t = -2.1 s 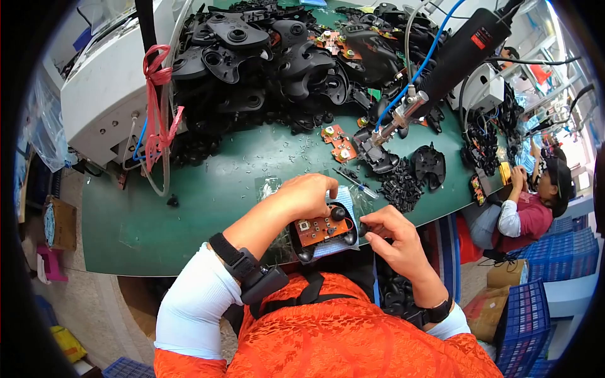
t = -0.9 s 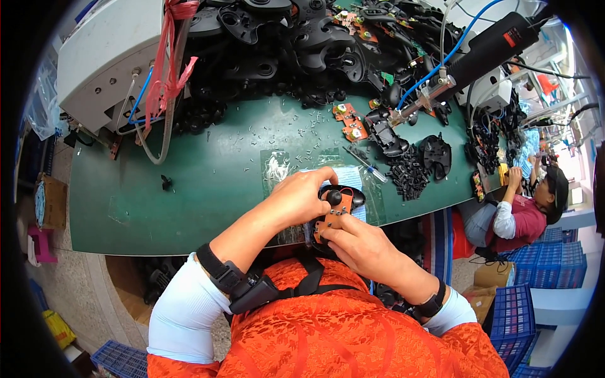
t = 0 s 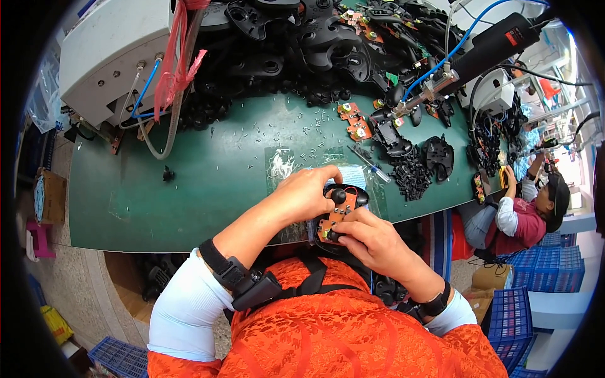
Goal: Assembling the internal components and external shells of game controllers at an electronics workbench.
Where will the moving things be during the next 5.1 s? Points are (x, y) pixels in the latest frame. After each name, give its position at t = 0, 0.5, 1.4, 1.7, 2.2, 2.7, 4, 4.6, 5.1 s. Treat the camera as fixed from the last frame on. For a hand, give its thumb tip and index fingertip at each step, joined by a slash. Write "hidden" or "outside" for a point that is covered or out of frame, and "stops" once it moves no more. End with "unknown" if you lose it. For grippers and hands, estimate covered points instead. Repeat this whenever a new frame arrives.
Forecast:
black controller base with orange circuit board: (337, 213) (338, 213) (337, 215) (338, 215) (337, 215) (336, 213) (323, 207) (314, 206) (311, 197)
black controller front shell: (437, 157) (437, 157) (437, 157) (437, 157) (437, 157) (437, 157) (437, 157) (426, 149) (446, 138)
black thumbstick cap: (334, 235) (332, 235) (329, 235) (327, 234) (325, 236) (330, 236) hidden (320, 199) hidden
left hand: (329, 203)/(335, 181) (329, 204)/(334, 181) (330, 205)/(336, 183) (329, 206)/(335, 186) (333, 204)/(337, 184) (332, 205)/(336, 183) (337, 186)/(346, 160) (308, 214)/(310, 187) (320, 205)/(328, 190)
right hand: (343, 241)/(335, 228) (336, 242)/(330, 230) (327, 245)/(342, 240) (326, 245)/(338, 237) (322, 245)/(335, 238) (326, 246)/(333, 227) (393, 164)/(393, 143) (432, 170)/(436, 154) (439, 167)/(431, 171)

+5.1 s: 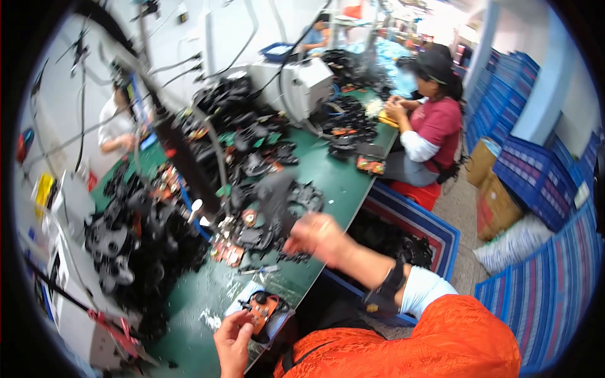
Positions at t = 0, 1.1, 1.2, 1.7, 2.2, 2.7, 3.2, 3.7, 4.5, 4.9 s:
black controller front shell: (277, 203) (286, 343) (287, 323) (284, 260) (221, 293) (244, 279) (292, 259) (303, 255) (287, 259) (266, 283)
left hand: (248, 325)/(245, 313) (281, 367)/(264, 350) (276, 361)/(255, 341) (240, 329)/(229, 316) (210, 321)/(187, 306) (217, 314)/(206, 299) (251, 340)/(245, 331) (288, 322)/(280, 296) (280, 326)/(268, 299) (231, 335)/(223, 325)
right hand: (293, 228)/(293, 234) (309, 339)/(295, 329) (307, 317)/(292, 301) (305, 258)/(295, 244) (247, 294)/(218, 256) (262, 292)/(244, 255) (302, 275)/(293, 243) (315, 272)/(308, 239) (299, 277)/(291, 241) (283, 298)/(265, 260)

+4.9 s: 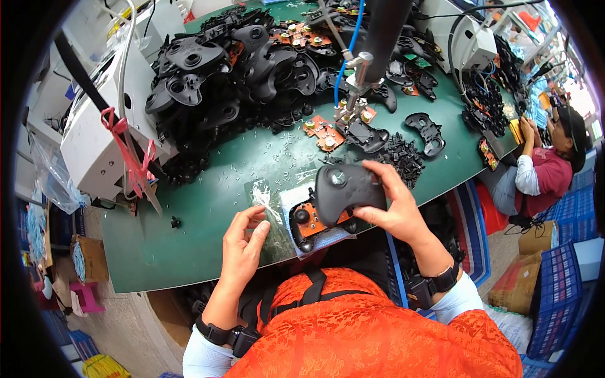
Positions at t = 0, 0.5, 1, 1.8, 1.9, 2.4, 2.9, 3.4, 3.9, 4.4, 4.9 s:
black controller base with orange circuit board: (316, 223) (323, 226) (326, 225) (317, 221) (315, 221) (302, 210) (295, 220) (299, 210) (301, 209) (303, 215) (303, 214)
black controller front shell: (348, 190) (322, 216) (325, 215) (317, 215) (317, 215) (309, 212) (303, 221) (307, 208) (307, 205) (305, 211) (304, 210)
black thumbstick cap: (302, 215) (301, 217) (305, 218) (299, 213) (300, 214) (298, 216) (295, 219) (293, 222) (288, 216) (285, 223) hidden
left hand: (268, 225)/(265, 209) (303, 233)/(290, 213) (307, 233)/(292, 212) (302, 225)/(294, 210) (302, 226)/(293, 210) (294, 235)/(281, 203) (294, 238)/(287, 201) (286, 234)/(278, 201) (289, 231)/(278, 197) (303, 231)/(293, 195) (306, 220)/(302, 200)
right hand: (356, 216)/(364, 166) (336, 234)/(331, 188) (341, 233)/(330, 186) (332, 233)/(329, 186) (331, 236)/(328, 187) (327, 212)/(321, 183) (315, 208)/(311, 196) (336, 215)/(326, 182) (321, 214)/(319, 179) (318, 225)/(318, 192) (317, 212)/(310, 197)

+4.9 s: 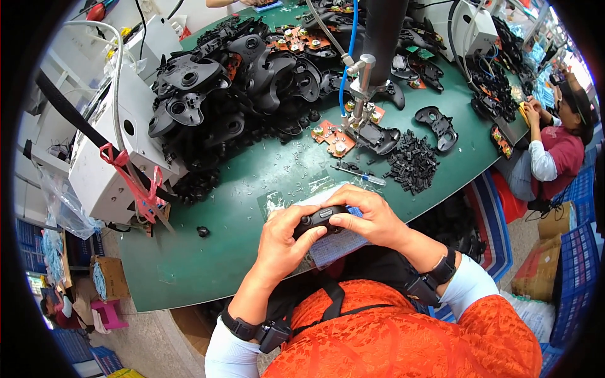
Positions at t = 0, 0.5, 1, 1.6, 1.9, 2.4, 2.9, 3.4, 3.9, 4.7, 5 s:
black controller base with orange circuit board: (320, 223) (323, 225) (313, 220) (317, 216) (314, 217) (317, 219) (318, 213) (302, 216) (337, 213) (326, 225) (328, 222)
black controller front shell: (320, 220) (323, 222) (313, 216) (314, 210) (311, 211) (315, 213) (317, 207) (301, 211) (336, 207) (325, 218) (327, 215)
left hand: (322, 229)/(317, 210) (318, 232)/(316, 210) (311, 224)/(307, 200) (297, 194)/(305, 198) (292, 193)/(308, 195) (290, 190)/(297, 184) (315, 230)/(310, 205) (290, 222)/(287, 207) (312, 227)/(312, 202) (308, 232)/(305, 208) (310, 229)/(304, 207)
right hand: (333, 221)/(324, 207) (331, 225)/(325, 211) (340, 208)/(331, 189) (350, 194)/(336, 185) (345, 216)/(335, 190) (346, 219)/(337, 194) (342, 214)/(338, 190) (328, 214)/(327, 194) (359, 215)/(357, 199) (353, 223)/(352, 206) (353, 221)/(354, 204)

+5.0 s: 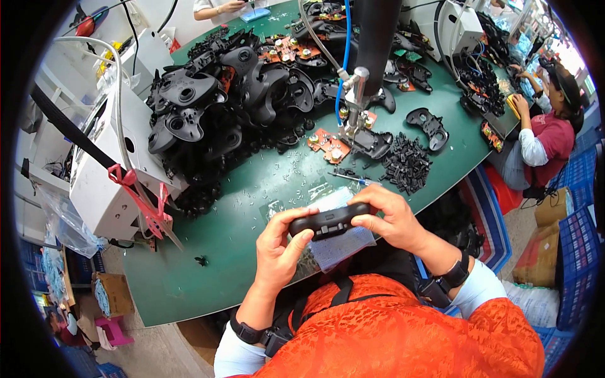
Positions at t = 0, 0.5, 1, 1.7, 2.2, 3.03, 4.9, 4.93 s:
black controller base with orange circuit board: (330, 225) (337, 225) (333, 218) (332, 211) stops
black hanging electric screwdriver: (375, 42) (375, 42) (375, 42) (375, 42) (375, 42) (396, 34) (313, 57) (312, 57)
left hand: (314, 233)/(307, 213) (325, 260)/(332, 253) (311, 209)/(309, 194) (351, 234)/(349, 203) (358, 215)/(343, 182) (357, 211)/(340, 181) (318, 217)/(311, 208) (318, 217)/(311, 207)
right hand: (354, 222)/(353, 207) (371, 236)/(363, 223) (351, 194)/(349, 190) (343, 191)/(343, 191) (349, 199)/(350, 186) (353, 57)/(342, 21) (250, 98)/(259, 45) (248, 100)/(257, 45)

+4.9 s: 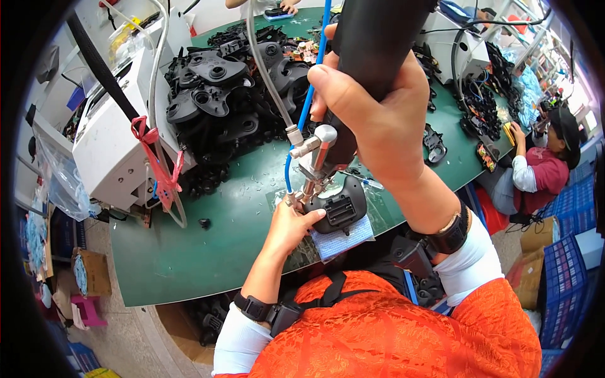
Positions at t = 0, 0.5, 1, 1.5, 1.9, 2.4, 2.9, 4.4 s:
black controller base with orange circuit board: (336, 207) (337, 206) (337, 209) (333, 208) (332, 209) (332, 211) (336, 207) (326, 214)
black controller front shell: (337, 212) (338, 211) (338, 214) (332, 213) (332, 214) (332, 215) (337, 212) (326, 219)
black hanging electric screwdriver: (372, 57) (366, 60) (345, 78) (451, 85) (438, 93) (412, 118) (466, 89) (451, 86)
left hand: (322, 210)/(315, 201) (323, 206)/(320, 200) (325, 204)/(319, 199) (320, 200)/(306, 195) (317, 205)/(305, 198) (317, 207)/(305, 196) (326, 200)/(308, 172) (342, 202)/(342, 194)
right hand: (318, 75)/(328, 36) (307, 84)/(318, 45) (290, 120)/(307, 80) (395, 96)/(405, 47) (383, 114)/(396, 66) (350, 160)/(366, 111) (434, 80)/(445, 62) (400, 108)/(416, 70)

